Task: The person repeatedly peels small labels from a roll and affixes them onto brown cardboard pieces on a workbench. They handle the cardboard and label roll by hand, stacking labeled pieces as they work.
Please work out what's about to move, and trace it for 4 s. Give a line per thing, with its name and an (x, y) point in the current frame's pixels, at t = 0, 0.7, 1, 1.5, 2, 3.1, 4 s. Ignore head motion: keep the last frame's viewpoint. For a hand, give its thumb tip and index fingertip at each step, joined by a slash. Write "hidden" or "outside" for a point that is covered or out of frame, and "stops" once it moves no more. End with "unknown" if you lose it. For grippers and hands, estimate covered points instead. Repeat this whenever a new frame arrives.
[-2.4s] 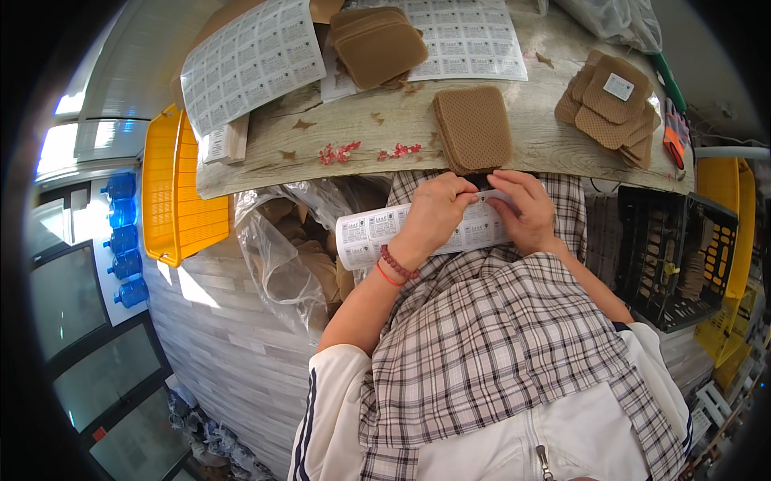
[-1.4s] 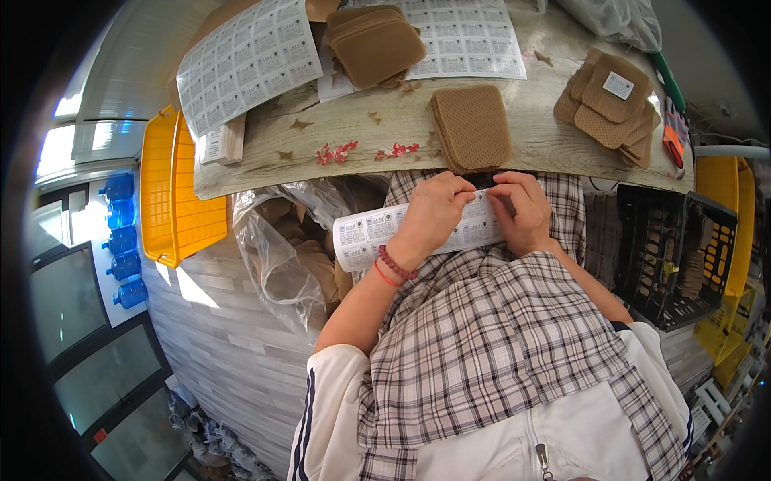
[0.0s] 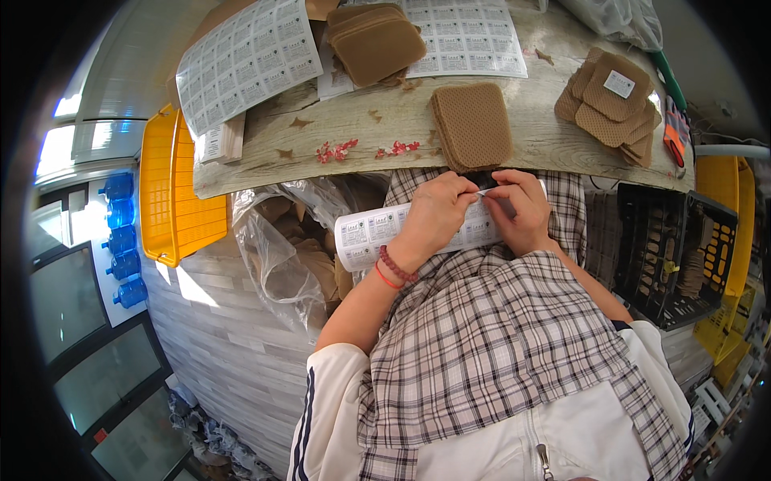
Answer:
curled white label sheet: (440, 225) (433, 232) (431, 228) (437, 226) (435, 226) (445, 226) (436, 206)
small white label: hidden hidden hidden hidden hidden (482, 204) (481, 115)
left hand: (473, 200)/(473, 188) (462, 217)/(458, 198) (459, 216)/(448, 195) (462, 216)/(454, 201) (464, 216)/(456, 200) (459, 219)/(457, 201) (471, 173)/(469, 143)
right hand: (489, 201)/(495, 193) (488, 196)/(488, 196) (497, 204)/(500, 196) (492, 205)/(496, 201) (490, 204)/(498, 202) (500, 209)/(506, 209) (494, 103)/(497, 102)

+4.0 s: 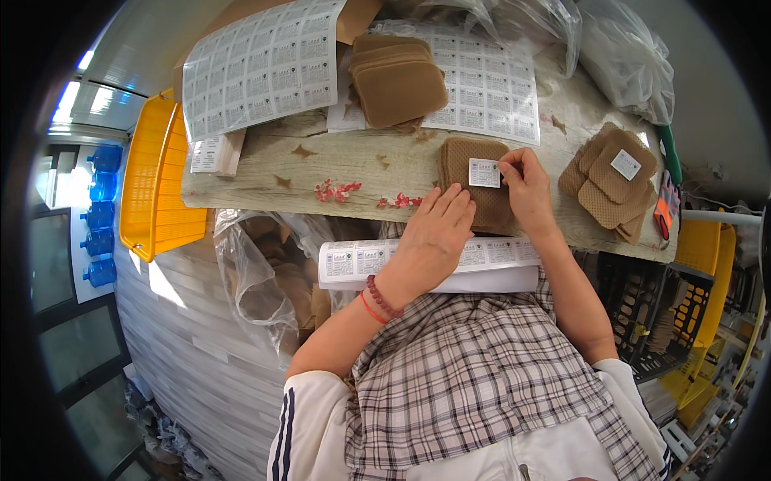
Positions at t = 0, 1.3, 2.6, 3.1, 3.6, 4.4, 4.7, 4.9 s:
curled white label sheet: (431, 263) (431, 263) (431, 263) (424, 272) (423, 277) stops
brown cardboard piece: (479, 183) (479, 183) (575, 150) (614, 163) stops
small white label: (484, 173) (480, 177) (576, 145) (616, 160) stops
left hand: (467, 234)/(471, 205) (465, 240)/(472, 206) (453, 227)/(459, 205) (426, 274)/(425, 239) (421, 276)/(416, 247) (431, 263)/(425, 250) stops
right hand: (501, 164)/(503, 164) (498, 169)/(503, 167) (603, 144)/(605, 141) (473, 251)/(474, 239) (447, 264)/(447, 246) (451, 259)/(453, 251) (451, 261)/(452, 254) (451, 257)/(453, 247)

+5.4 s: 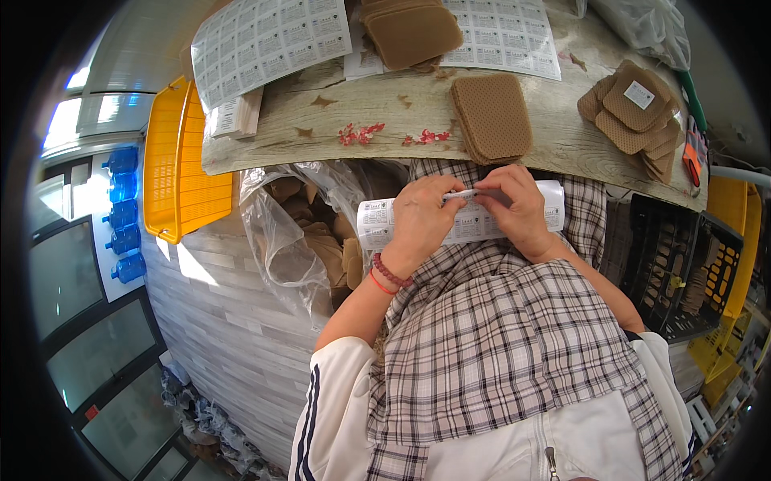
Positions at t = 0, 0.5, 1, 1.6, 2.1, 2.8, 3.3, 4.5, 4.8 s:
curled white label sheet: (461, 215) (462, 215) (463, 216) (457, 202) (457, 202) (457, 202) (457, 202) (465, 192) (469, 204)
brown cardboard piece: (494, 115) (494, 115) (494, 115) (494, 115) (494, 115) (494, 115) (494, 115) (607, 96) (628, 111)
small white label: hidden hidden (466, 192) (509, 106) (499, 112) (494, 111) (491, 111) (607, 85) (630, 106)
left hand: (461, 201)/(456, 190) (461, 201)/(455, 191) (450, 198)/(456, 186) (480, 170)/(487, 136) (482, 167)/(488, 138) (494, 177)/(498, 120) (493, 174)/(489, 120) (434, 186)/(430, 163) (436, 211)/(430, 190)
right hand: (480, 199)/(479, 188) (479, 199)/(478, 190) (484, 197)/(486, 193) (521, 96)/(521, 95) (507, 97)/(509, 95) (506, 98)/(509, 95) (505, 101)/(510, 65) (636, 84)/(640, 66) (557, 143)/(563, 125)

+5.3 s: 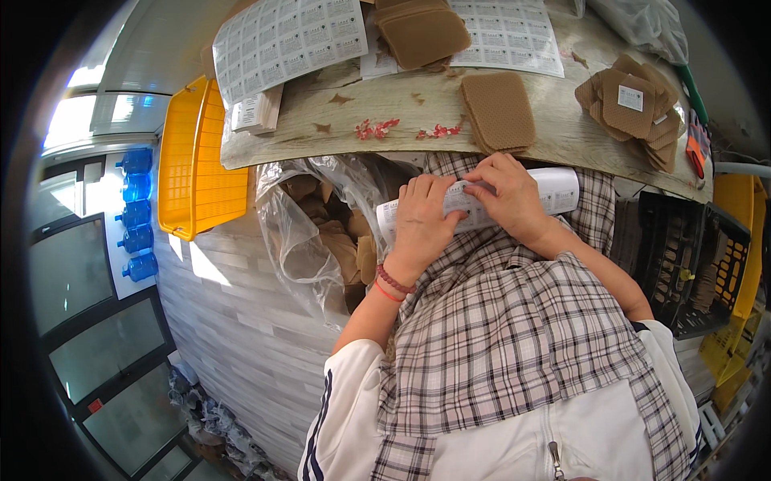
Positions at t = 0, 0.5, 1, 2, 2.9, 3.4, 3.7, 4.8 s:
curled white label sheet: (477, 204) (490, 208) (478, 189) (478, 189) (478, 189) (473, 193) (471, 202) (470, 203)
brown cardboard piece: (499, 111) (499, 111) (499, 111) (499, 111) (499, 111) (627, 92) (607, 85) (607, 85)
small white label: hidden (469, 200) (503, 114) (499, 115) (498, 105) (624, 83) (608, 79) (608, 79)
left hand: (460, 213)/(452, 181) (464, 222)/(461, 189) (496, 171)/(498, 131) (496, 174)/(496, 129) (504, 169)/(499, 116) (438, 186)/(430, 154) (431, 219)/(416, 192) (433, 217)/(424, 194)
right hand: (470, 191)/(471, 181) (489, 200)/(489, 197) (513, 96)/(513, 95) (510, 97)/(511, 96) (513, 87)/(514, 82) (659, 73)/(668, 63) (472, 182)/(466, 170) (439, 199)/(442, 189)

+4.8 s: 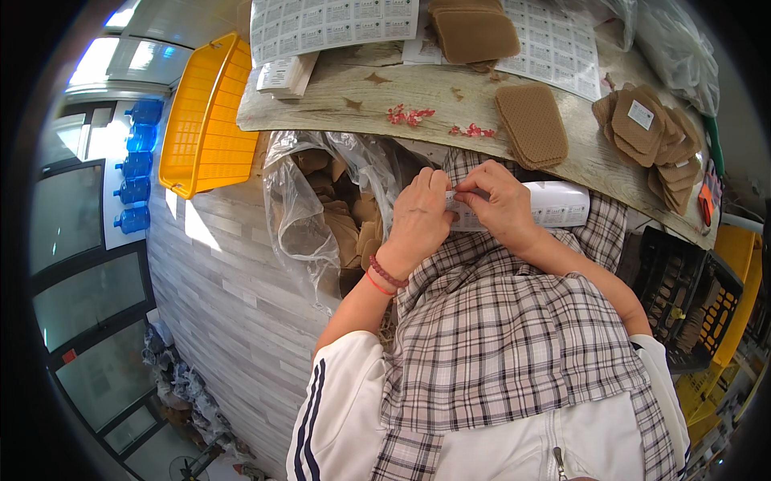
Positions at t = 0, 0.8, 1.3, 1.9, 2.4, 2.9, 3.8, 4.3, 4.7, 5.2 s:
small white label: hidden hidden hidden hidden (440, 203) (556, 128) (531, 117) (531, 115) (529, 115) (544, 117)
left hand: (449, 214)/(446, 190) (441, 211)/(443, 192) (441, 211)/(442, 191) (439, 200)/(442, 192) (417, 211)/(423, 204) (435, 169)/(444, 145) (510, 174)/(520, 144) (514, 176)/(521, 146) (512, 170)/(524, 145) (441, 192)/(435, 162)
right hand: (460, 197)/(464, 188) (459, 199)/(461, 191) (457, 200)/(460, 192) (460, 201)/(461, 191) (458, 204)/(461, 200) (565, 121)/(565, 120) (533, 108)/(535, 107) (534, 109)/(537, 108) (541, 106)/(546, 78) (562, 98)/(563, 89)

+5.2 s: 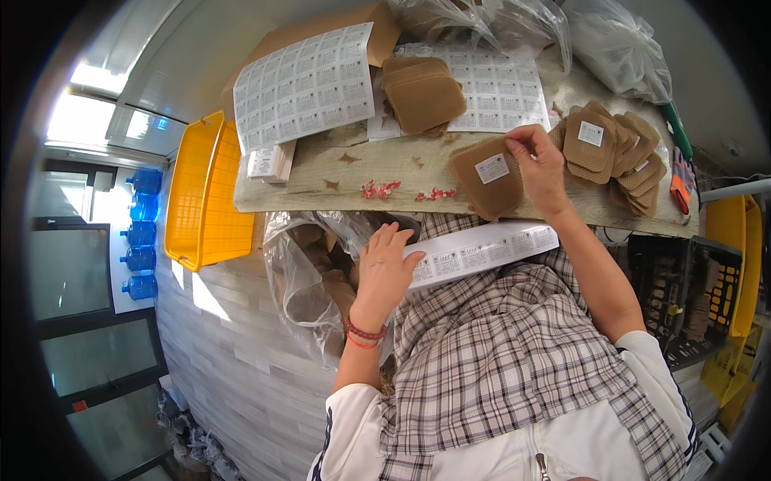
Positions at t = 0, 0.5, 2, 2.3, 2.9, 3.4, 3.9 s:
curled white label sheet: (467, 255) (459, 267) stops
brown cardboard piece: (494, 176) (584, 156) (592, 162) stops
small white label: (492, 168) hidden (595, 158) stops
left hand: (417, 255)/(407, 230) (408, 282)/(393, 242) (401, 283)/(386, 240) (403, 278)/(389, 245) stops
right hand: (509, 143)/(508, 135) (546, 157)/(547, 137) (413, 271)/(411, 262) (415, 274)/(412, 264) (417, 270)/(414, 262) (414, 272)/(417, 271) (417, 275)/(410, 264)

